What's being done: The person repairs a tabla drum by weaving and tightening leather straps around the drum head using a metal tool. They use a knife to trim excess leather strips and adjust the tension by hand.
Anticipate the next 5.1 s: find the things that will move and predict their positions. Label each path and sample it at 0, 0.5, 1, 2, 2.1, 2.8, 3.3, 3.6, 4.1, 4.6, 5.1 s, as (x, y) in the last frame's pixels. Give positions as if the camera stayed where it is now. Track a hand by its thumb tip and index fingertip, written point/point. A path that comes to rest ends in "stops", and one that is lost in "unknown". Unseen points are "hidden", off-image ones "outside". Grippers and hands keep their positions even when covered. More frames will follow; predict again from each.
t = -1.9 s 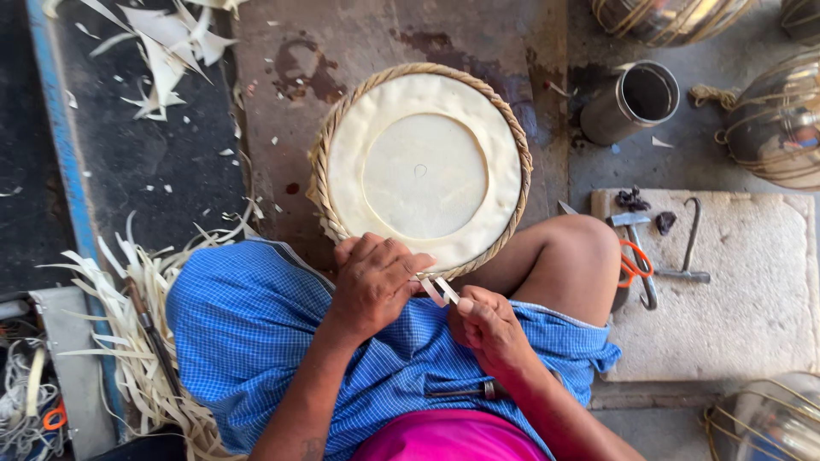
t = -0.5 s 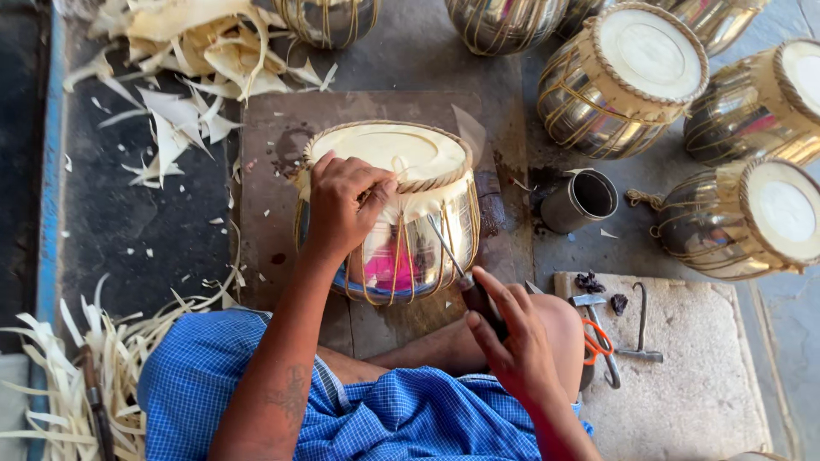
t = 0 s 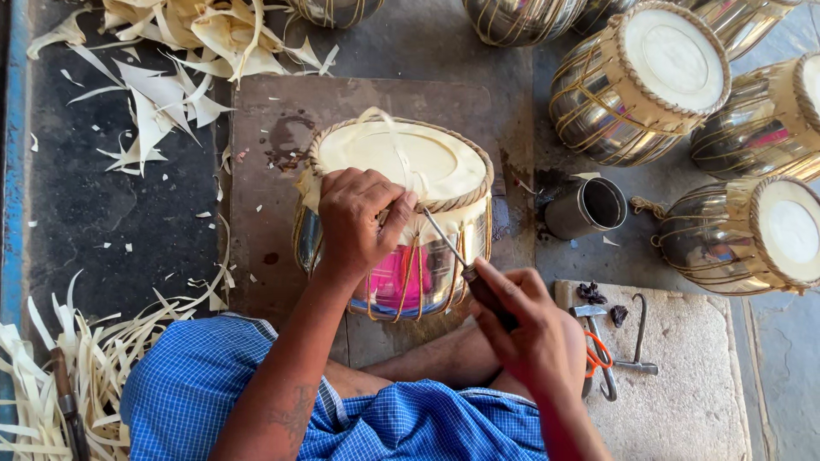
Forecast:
tabla drum with braided rim: (397, 215) (408, 217) (415, 231) (420, 279) (418, 277) (412, 287) (408, 282) (407, 280) (409, 277) (409, 272) (417, 235)
wooden-handled awl: (474, 278) (459, 253) (451, 310) (483, 413) (478, 409) (448, 385) (448, 385) (448, 385) (448, 386) (453, 360) (457, 335)
pale leather lacing strip: (391, 132) (434, 129) (451, 146) (455, 383) (456, 398) (450, 417) (432, 377) (421, 362) (423, 369) (422, 362) hidden
left hand: (412, 194)/(401, 197) (434, 207)/(424, 207) (445, 224)/(434, 222) (435, 358)/(441, 349) (428, 360)/(433, 350) (474, 449)/(465, 422) (451, 390)/(449, 377) (438, 371)/(429, 359) (440, 377)/(433, 367) (445, 373)/(432, 364) (450, 280)/(439, 277)
right hand: (473, 305)/(480, 263) (466, 285)/(466, 241) (439, 332)/(462, 285) (459, 394)/(443, 390) (474, 437)/(457, 424) (475, 459)/(451, 442) (474, 420)/(488, 366) (485, 407)/(495, 359) (459, 396)/(457, 363) (450, 368)/(455, 359) (444, 370)/(443, 314)

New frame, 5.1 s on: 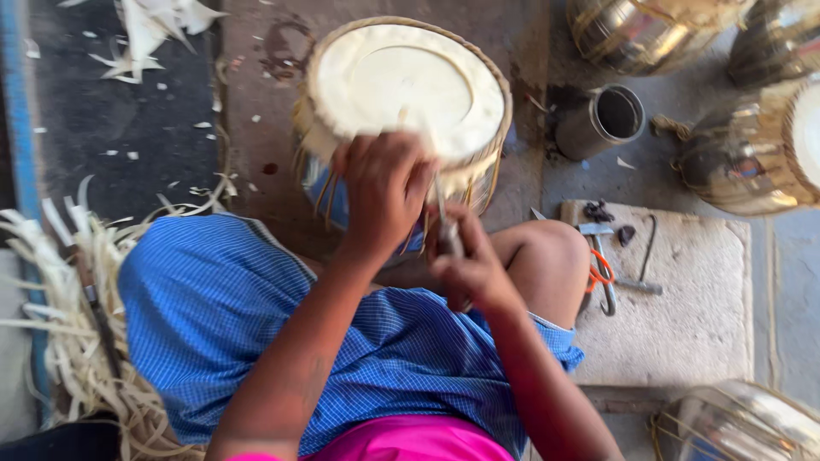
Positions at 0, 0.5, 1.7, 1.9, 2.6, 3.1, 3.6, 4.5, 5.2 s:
tabla drum with braided rim: (405, 122) (411, 130) (408, 127) (403, 123) (395, 115) (390, 112) (390, 108) (386, 103) (376, 96)
wooden-handled awl: (447, 230) (446, 376) (446, 382) (446, 382) (446, 382) (446, 383) (488, 190) (483, 175) (439, 157)
pale leather lacing strip: hidden hidden hidden (440, 172) (428, 178) (448, 181) (448, 181) (452, 169) (429, 120)
left hand: (438, 165)/(426, 161) (446, 185)/(454, 177) (446, 185)/(438, 155) (451, 176)/(447, 143) (423, 137)/(422, 115) (427, 108)/(416, 104) (419, 94)/(412, 91) (452, 125)/(407, 91) (426, 93)/(397, 86)
right hand: (432, 262)/(433, 207) (450, 374)/(436, 345) (438, 204)/(462, 202) (444, 181)/(467, 191) (431, 225)/(439, 223) (474, 398)/(456, 363) (493, 232)/(504, 193) (481, 219)/(490, 170) (450, 195)/(452, 147)

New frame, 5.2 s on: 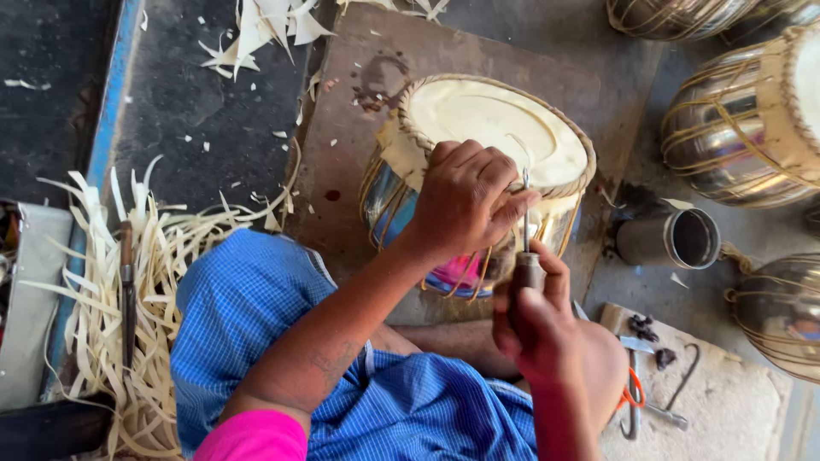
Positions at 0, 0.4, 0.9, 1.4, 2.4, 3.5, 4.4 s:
tabla drum with braided rim: (477, 179) (486, 216) (494, 242) (496, 257) (492, 251) (494, 242) (487, 204)
wooden-handled awl: (527, 262) (503, 323) (490, 377) (490, 377) (490, 377) (487, 341) hidden
pale leather lacing strip: (528, 224) (522, 267) (514, 320) (507, 371) (502, 373) hidden hidden
left hand: (534, 199)/(506, 182) (521, 274)/(521, 269) (514, 354)/(525, 346) (494, 354)/(504, 359) (490, 349)/(485, 346) (502, 323)/(498, 309) (507, 224)/(513, 206)
right hand: (523, 298)/(537, 248) (511, 341)/(530, 311) (533, 347)/(516, 346) (500, 362)/(504, 357) (535, 367)/(537, 359) (483, 352)/(508, 340) (473, 388)/(472, 381)

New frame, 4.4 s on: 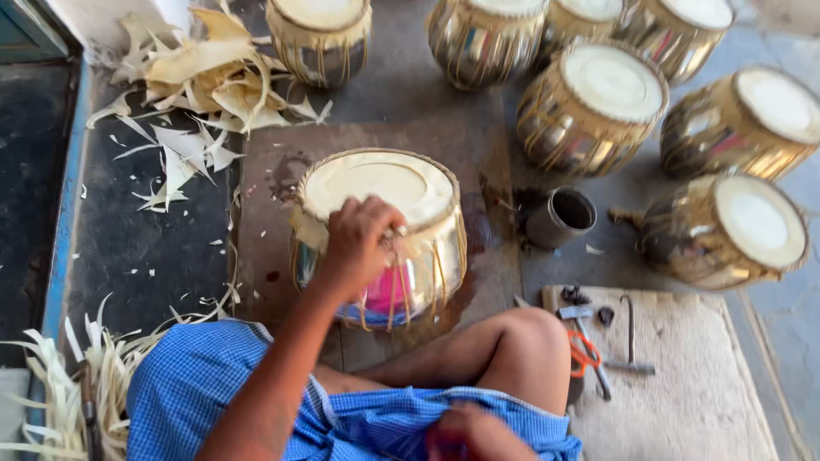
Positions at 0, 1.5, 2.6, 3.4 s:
tabla drum with braided rim: (379, 234) (387, 253) (373, 258) (391, 247)
wooden-handled awl: hidden outside outside (595, 340)
left hand: (402, 245)/(398, 228) (412, 336)/(407, 318) (410, 333)/(399, 323) (376, 326)/(371, 320)
right hand: (446, 408)/(442, 402) (453, 449)/(468, 435) outside (602, 349)/(596, 314)

